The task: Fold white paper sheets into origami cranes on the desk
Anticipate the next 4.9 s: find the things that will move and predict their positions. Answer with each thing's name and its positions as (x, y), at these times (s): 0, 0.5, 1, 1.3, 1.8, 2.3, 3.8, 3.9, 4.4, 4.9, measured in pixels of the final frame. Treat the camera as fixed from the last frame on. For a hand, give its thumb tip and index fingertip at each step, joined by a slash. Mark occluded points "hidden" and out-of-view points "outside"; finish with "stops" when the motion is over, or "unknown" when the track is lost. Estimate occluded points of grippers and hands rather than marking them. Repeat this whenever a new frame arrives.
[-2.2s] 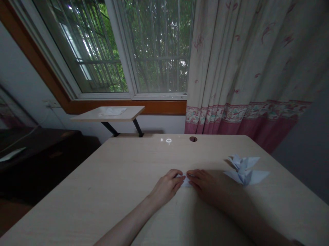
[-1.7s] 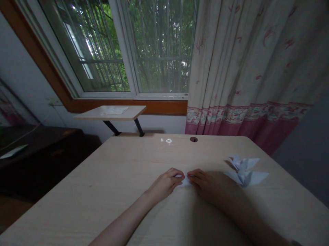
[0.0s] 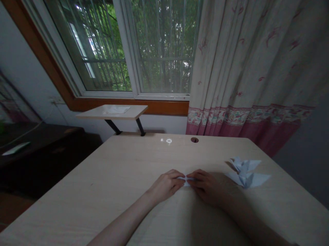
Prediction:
left hand: (184, 184)/(188, 185) (184, 183)/(188, 184) (183, 178)/(185, 181) (182, 178)/(183, 180) (183, 184)/(179, 178) (182, 184)/(180, 178) (180, 179)/(183, 179) (182, 181)/(183, 179) (184, 181)/(184, 175) (184, 185)/(184, 180)
right hand: (195, 186)/(184, 183) (195, 185)/(185, 183) (196, 180)/(191, 180) (195, 180)/(190, 181) (194, 182)/(188, 179) (197, 183)/(190, 181) (198, 186)/(191, 185) (198, 186)/(191, 186) (197, 186)/(191, 188) (198, 185)/(190, 181)

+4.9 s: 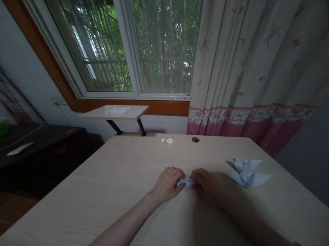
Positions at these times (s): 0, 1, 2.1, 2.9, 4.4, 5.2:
white origami paper: (187, 182) (187, 183) (187, 184) (186, 176) (186, 175) (187, 179)
left hand: (185, 184)/(185, 180) (185, 186)/(187, 182) (186, 183)/(186, 180) (184, 183)/(186, 172) (182, 179)/(180, 171) (184, 178)/(183, 176)
right hand: (199, 184)/(191, 180) (199, 187)/(189, 187) (195, 187)/(188, 181) (194, 183)/(188, 171) (196, 182)/(190, 172) (200, 178)/(195, 181)

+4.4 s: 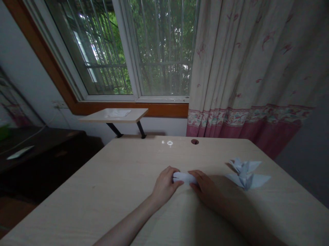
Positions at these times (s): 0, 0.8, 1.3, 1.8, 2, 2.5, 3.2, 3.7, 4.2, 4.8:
white origami paper: (186, 178) (187, 182) (187, 182) (186, 179) (191, 181) (190, 190) (188, 192) stops
left hand: (181, 181)/(179, 173) (183, 180)/(182, 178) (183, 175)/(180, 177) (179, 170)/(177, 174) (175, 167)/(175, 167) (180, 184)/(188, 181) (180, 188)/(187, 185) (183, 196)/(186, 184) (185, 185)/(183, 186) (184, 186)/(183, 171)
right hand: (196, 184)/(189, 174) (199, 180)/(195, 183) unknown

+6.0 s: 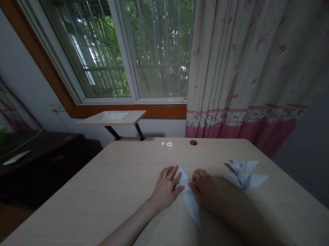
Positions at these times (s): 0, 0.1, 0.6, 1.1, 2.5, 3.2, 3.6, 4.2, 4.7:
white origami paper: (189, 193) (189, 194) (188, 192) (186, 188) (185, 184) (189, 188) (190, 186) (189, 189) (188, 192)
left hand: (183, 188)/(183, 175) (184, 189)/(183, 177) (182, 185)/(184, 176) (181, 186)/(183, 177) (182, 183)/(182, 182) (187, 199)/(186, 189) (186, 193)/(190, 193) (180, 185)/(184, 187) (179, 191)/(184, 184)
right hand: (193, 182)/(192, 181) (193, 182)/(193, 183) (192, 186)/(189, 184) (191, 186)/(187, 179) (197, 187)/(188, 184) (200, 179)/(196, 175) (203, 182)/(194, 177) (199, 190)/(185, 180) (196, 191)/(185, 180)

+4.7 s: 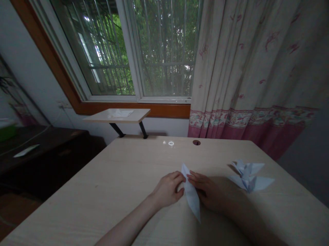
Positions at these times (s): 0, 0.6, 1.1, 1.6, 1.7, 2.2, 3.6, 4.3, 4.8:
white origami paper: (191, 191) (189, 179) (188, 178) (188, 181) (188, 181) (187, 181) (188, 178) (188, 176) (188, 179)
left hand: (182, 190)/(187, 183) (187, 186)/(187, 189) (186, 186)/(185, 181) (186, 187)/(189, 175) (186, 187)/(188, 175) (186, 186)/(188, 177) (188, 187)/(187, 175) (190, 184)/(187, 183) (192, 187)/(190, 185)
right hand: (198, 191)/(188, 179) (198, 187)/(190, 185) (196, 186)/(191, 171) (196, 186)/(187, 176) (195, 186)/(187, 176) (193, 186)/(186, 176) (195, 179)/(189, 174) (195, 179)/(190, 174) (197, 181)/(192, 178)

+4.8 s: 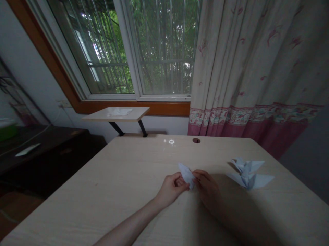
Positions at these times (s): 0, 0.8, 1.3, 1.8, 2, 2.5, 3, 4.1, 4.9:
white origami paper: (188, 176) (188, 176) (191, 176) (190, 179) (191, 180) (192, 182) (190, 184) (187, 187) (188, 178)
left hand: (191, 185)/(189, 183) (189, 181)/(186, 181) (188, 180)/(188, 180) (188, 180)/(187, 181) (189, 181)/(189, 181) (190, 182)/(189, 185) (187, 180)/(190, 184) (184, 192)/(184, 192) (179, 169)/(181, 174)
right hand: (196, 179)/(191, 176) (190, 189)/(189, 182) (192, 184)/(191, 177) (191, 183)/(191, 181) (192, 180)/(191, 178) (191, 186)/(192, 180) (194, 181)/(192, 185) (193, 186)/(198, 195) (197, 176)/(196, 183)

